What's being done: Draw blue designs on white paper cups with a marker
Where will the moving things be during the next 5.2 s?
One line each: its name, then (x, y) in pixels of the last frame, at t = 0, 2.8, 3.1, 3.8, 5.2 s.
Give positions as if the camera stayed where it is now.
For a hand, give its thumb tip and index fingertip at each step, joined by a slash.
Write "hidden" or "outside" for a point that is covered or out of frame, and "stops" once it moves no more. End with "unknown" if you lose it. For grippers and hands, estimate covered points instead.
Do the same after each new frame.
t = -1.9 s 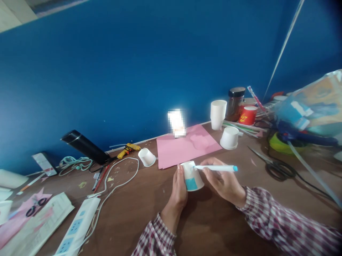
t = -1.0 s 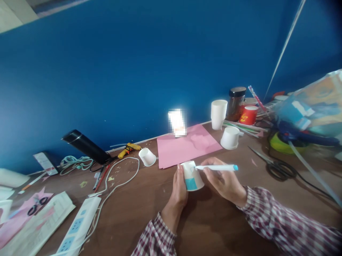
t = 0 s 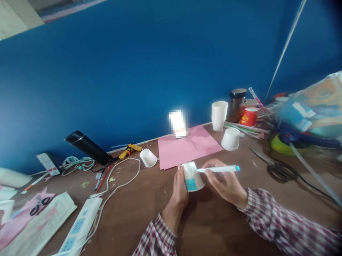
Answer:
white paper cup with blue patch: (192, 176) (184, 175) (185, 176) (189, 168) (190, 172)
white marker with blue end: (218, 169) (215, 162) (217, 161) (213, 149) (213, 163)
left hand: (180, 166)/(189, 165) (172, 166)/(185, 166) (173, 165)/(186, 165) (178, 159)/(188, 159) (178, 162)/(188, 163)
right hand: (206, 169)/(205, 171) (209, 161)/(212, 171) (211, 158)/(213, 170) (200, 149)/(200, 151) (200, 162)/(200, 164)

